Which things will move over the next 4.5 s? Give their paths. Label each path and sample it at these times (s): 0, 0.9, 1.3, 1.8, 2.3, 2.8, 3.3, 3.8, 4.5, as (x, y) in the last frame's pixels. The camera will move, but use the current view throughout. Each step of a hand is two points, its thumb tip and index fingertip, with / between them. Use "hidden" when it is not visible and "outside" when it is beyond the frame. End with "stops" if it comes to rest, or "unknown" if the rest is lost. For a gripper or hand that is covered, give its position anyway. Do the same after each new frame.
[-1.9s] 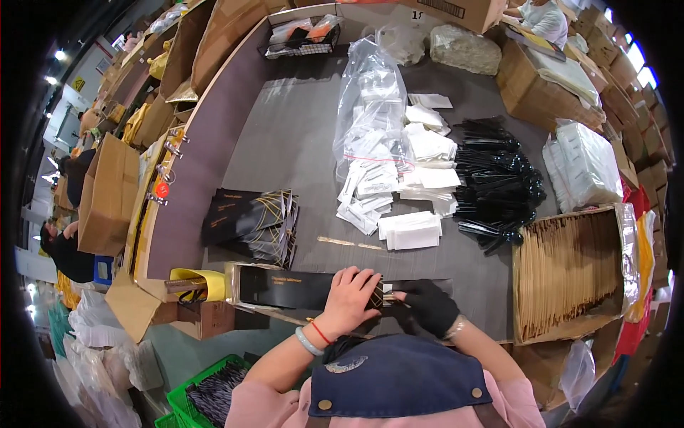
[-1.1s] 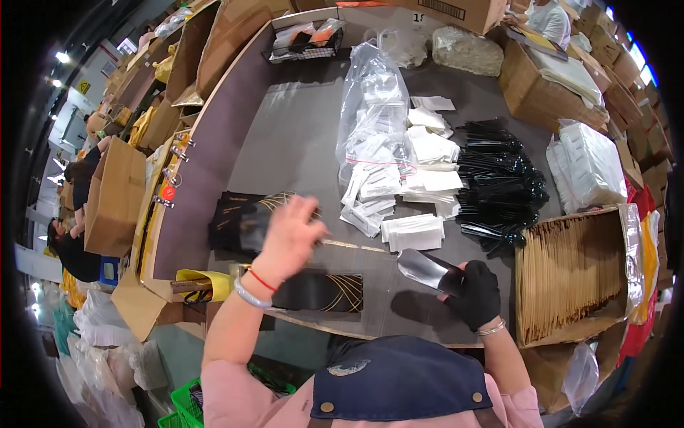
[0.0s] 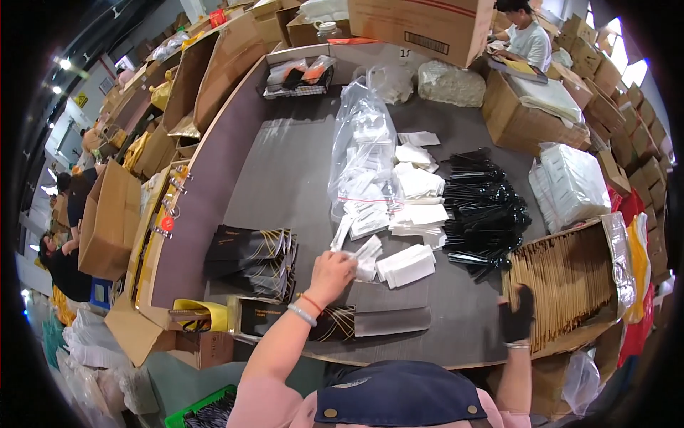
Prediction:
curved metal loading guide: (383, 322) (383, 322) (383, 322) (383, 322) (383, 322) (383, 322) (383, 322) (402, 320) (433, 312)
stack of black and gold sleeves: (252, 262) (252, 262) (252, 262) (252, 262) (252, 262) (252, 262) (252, 262) (252, 262) (259, 241)
black and gold paper sleeve: (299, 322) (299, 322) (299, 322) (299, 322) (299, 322) (299, 322) (322, 321) (321, 322) (254, 238)
pair of wooden chopsticks: hidden hidden (505, 303) (471, 241) (493, 226) (395, 302) (386, 324) hidden hidden
white napkin and sachet: hidden (392, 260) (393, 260) (398, 263) (393, 315) (381, 325) (385, 326) hidden hidden
black plastic spoon: hidden hidden hidden hidden (493, 264) (392, 320) hidden hidden hidden
left hand: (352, 274)/(355, 263) (388, 280)/(392, 269) (389, 279)/(394, 272) (396, 285)/(400, 280) (383, 321)/(387, 305) (365, 352)/(373, 331) (368, 341)/(371, 308) (372, 332)/(388, 316) (290, 279)/(256, 235)
right hand: (504, 303)/(515, 290) (541, 313)/(546, 308) (497, 306)/(498, 305) (484, 268)/(493, 253) (503, 263)/(514, 249) (417, 330)/(428, 309) (405, 332)/(400, 323) (400, 335)/(409, 308) (432, 328)/(449, 303)

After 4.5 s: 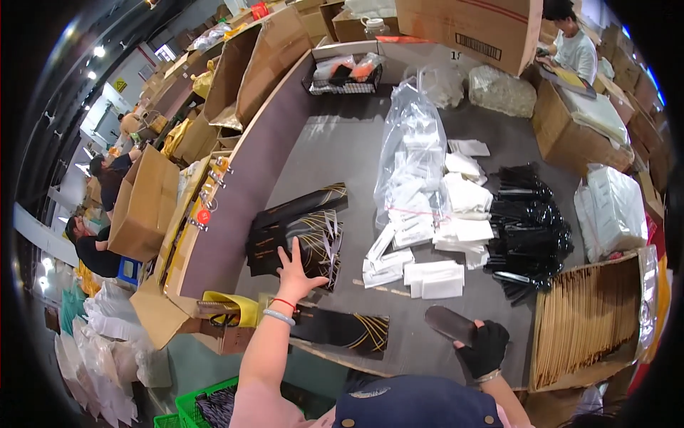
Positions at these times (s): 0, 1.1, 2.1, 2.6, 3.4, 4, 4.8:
curved metal loading guide: (462, 330) (444, 340) (425, 336) stops
stack of black and gold sleeves: (295, 242) (336, 152) stops
black and gold paper sleeve: (331, 328) (326, 325) (332, 327) (332, 327) (332, 327) (332, 327) (355, 330)
pair of wooden chopsticks: hidden hidden hidden hidden (529, 258) (441, 326) (424, 342)
white napkin and sachet: hidden hidden (385, 245) (378, 264) (448, 293) (415, 336) (420, 339)
black plastic spoon: hidden hidden hidden hidden (521, 295) (430, 333) hidden
left hand: (324, 282)/(292, 236) (381, 332)/(368, 321) (378, 261)/(374, 253) (362, 270)/(358, 268) (431, 312)/(428, 300) (390, 363)/(402, 343) (400, 352)/(411, 321)
right hand: (458, 347)/(478, 324) (453, 358)/(466, 330) (554, 325)/(565, 318) (571, 344)/(578, 339) (535, 295)/(547, 282) (460, 346)/(468, 331) (426, 350)/(431, 339)

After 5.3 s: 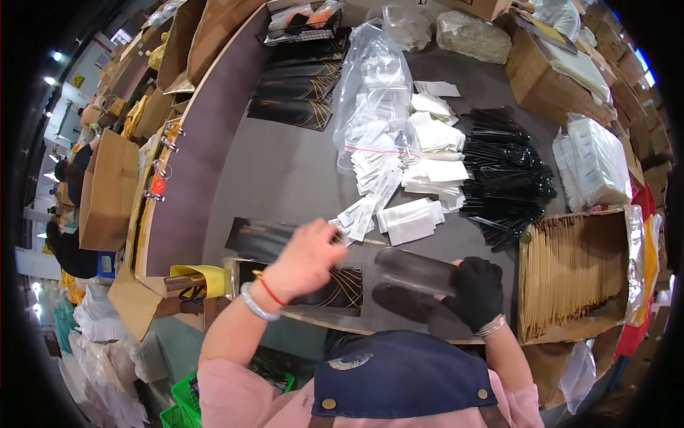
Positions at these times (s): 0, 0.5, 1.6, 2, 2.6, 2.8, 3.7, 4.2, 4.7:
curved metal loading guide: (430, 275) (414, 292) (407, 288) (407, 288) (407, 288) (407, 288) (407, 288) (409, 286) (422, 285)
black and gold paper sleeve: (286, 243) (249, 230) stops
black and gold paper sleeve: (305, 289) (294, 285) (296, 287) (296, 287) (296, 287) (296, 287) (320, 286) (320, 288) (250, 222)
pair of wooden chopsticks: hidden hidden hidden (505, 215) (508, 221) (505, 234) (390, 292) hidden hidden
white napkin and sachet: hidden hidden (397, 232) (404, 232) (410, 234) (408, 266) (388, 289) hidden hidden
left hand: (323, 265)/(335, 256) (357, 291)/(335, 262) (392, 243)/(392, 228) (389, 248)/(391, 230) (392, 247)/(396, 235) (389, 276)/(389, 262) (369, 307)/(374, 272) (372, 302)/(395, 283) (350, 284)/(336, 261)
right hand: (436, 300)/(450, 270) (429, 314)/(440, 281) (548, 293)/(554, 289) (519, 248)/(529, 238) (513, 255)/(528, 246) (498, 270)/(514, 257) (408, 299)/(405, 290) (405, 303)/(413, 277) (430, 306)/(445, 276)

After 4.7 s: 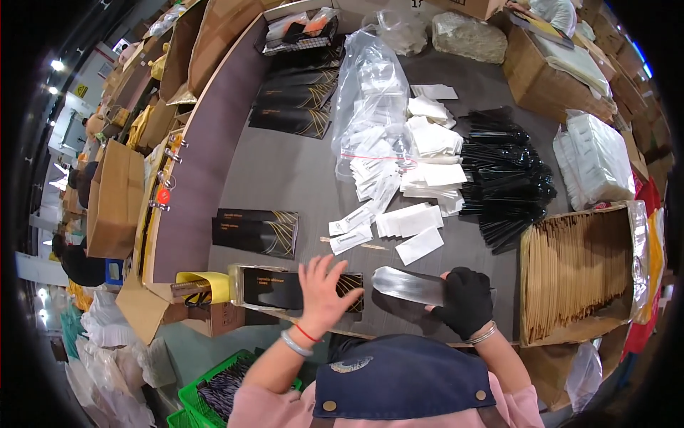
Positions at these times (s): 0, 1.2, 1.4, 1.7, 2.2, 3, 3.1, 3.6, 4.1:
curved metal loading guide: (423, 289) (400, 291) (400, 291) (400, 291) (400, 291) (400, 291) (400, 291) (400, 291) (409, 284)
black and gold paper sleeve: (299, 290) (295, 294) (295, 294) (295, 294) (295, 294) (295, 294) (295, 294) (319, 290) (324, 292)
pair of wooden chopsticks: hidden hidden hidden hidden (511, 167) (390, 286) (380, 281) (392, 294) hidden
white napkin and sachet: hidden (361, 220) (356, 227) (411, 240) (400, 292) (393, 300) (391, 299) (391, 295) hidden
left hand: (352, 289)/(338, 266) (352, 237)/(348, 239) (375, 247)/(369, 247) (408, 254)/(402, 237) (389, 296)/(390, 281) (374, 328)/(384, 305) (370, 327)/(380, 304) (376, 312)/(380, 278) (380, 303)/(396, 281)
right hand: (432, 310)/(447, 280) (548, 302)/(551, 300) (547, 304)/(548, 303) (564, 288)/(574, 283) (537, 192)/(540, 181) (415, 297)/(425, 289) (411, 296)/(419, 285) (406, 301)/(402, 290) (404, 302)/(409, 278)

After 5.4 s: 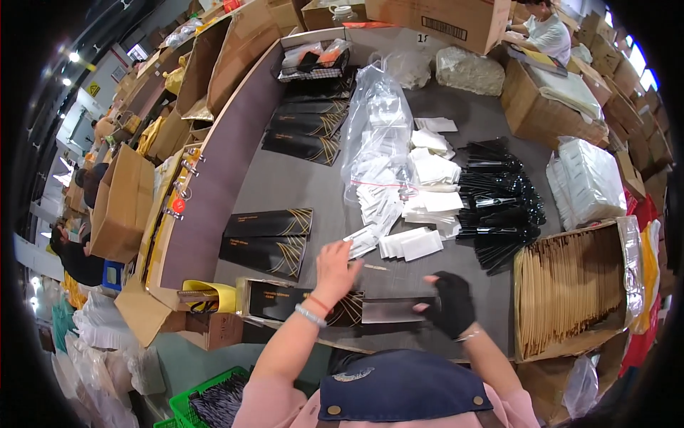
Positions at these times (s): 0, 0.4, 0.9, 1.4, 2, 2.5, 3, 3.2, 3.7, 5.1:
curved metal loading guide: (393, 309) (402, 308) (402, 308) (402, 308) (402, 308) (402, 308) (402, 308) (402, 308) (402, 308) (426, 310)
black and gold paper sleeve: (303, 303) (303, 303) (303, 303) (303, 303) (303, 303) (303, 303) (303, 303) (303, 305) (326, 305) (266, 239)
pair of wooden chopsticks: hidden hidden hidden (549, 249) (501, 229) (466, 264) (485, 278) (424, 293) (393, 311) hidden
white napkin and sachet: hidden (392, 247) (410, 244) (398, 308) (401, 310) (394, 310) (387, 313) (385, 313) hidden hidden
black plastic spoon: hidden hidden hidden hidden hidden (437, 283) (411, 301) (411, 301) hidden hidden
left hand: (359, 267)/(350, 248) (387, 259)/(381, 255) (405, 259)/(401, 246) (385, 314)/(390, 295) (383, 333)/(390, 317) (376, 338)/(383, 317) (365, 337)/(372, 317) (362, 332)/(367, 309) (379, 327)/(384, 296) (365, 309)/(343, 282)
right hand: (423, 309)/(433, 281) (546, 314)/(554, 309) (535, 316)/(539, 312) (554, 287)/(558, 277) (533, 240)/(531, 236) (478, 287)/(479, 286) (458, 296)/(458, 295) (448, 310)/(446, 299) (410, 320)/(402, 309) (425, 329)/(434, 299)

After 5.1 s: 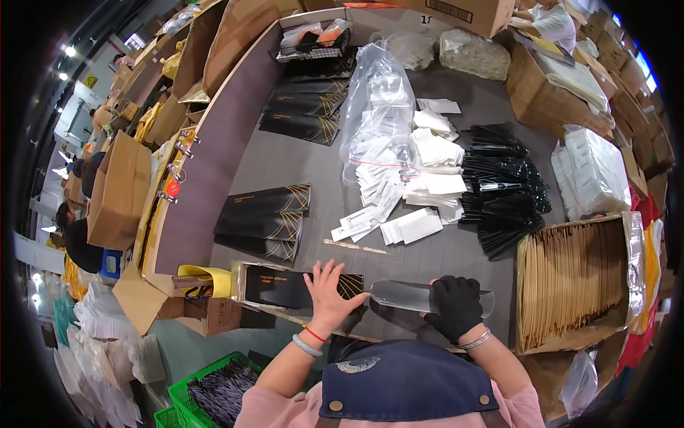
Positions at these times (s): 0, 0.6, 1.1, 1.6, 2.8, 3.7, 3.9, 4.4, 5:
curved metal loading guide: (425, 297) (392, 296) (404, 292) (404, 292) (404, 292) (404, 292) (404, 292) (409, 292) (421, 296)
black and gold paper sleeve: (301, 290) (300, 286) (300, 286) (300, 286) (300, 286) (304, 289) (324, 289) (323, 293) (266, 199)
pair of wooden chopsticks: hidden hidden hidden hidden (472, 244) (399, 297) (389, 296) hidden hidden
white napkin and sachet: hidden hidden (371, 230) (428, 237) (402, 299) (382, 299) hidden hidden hidden
black plastic spoon: hidden hidden hidden hidden (495, 240) (468, 265) stops
left hand: (363, 295)/(341, 267) (363, 264)/(349, 236) (360, 237)/(358, 231) (407, 252)/(410, 244) (388, 300)/(389, 286) (361, 314)/(362, 280) (378, 313)/(383, 279) (375, 304)/(392, 292) (364, 296)/(342, 267)
right hand: (424, 317)/(434, 286) (400, 304)/(407, 271) (535, 310)/(538, 312) (540, 302)/(549, 293) (505, 248)/(504, 244) (437, 301)/(429, 289) (404, 303)/(399, 294) (407, 309)/(414, 282) (428, 316)/(440, 286)

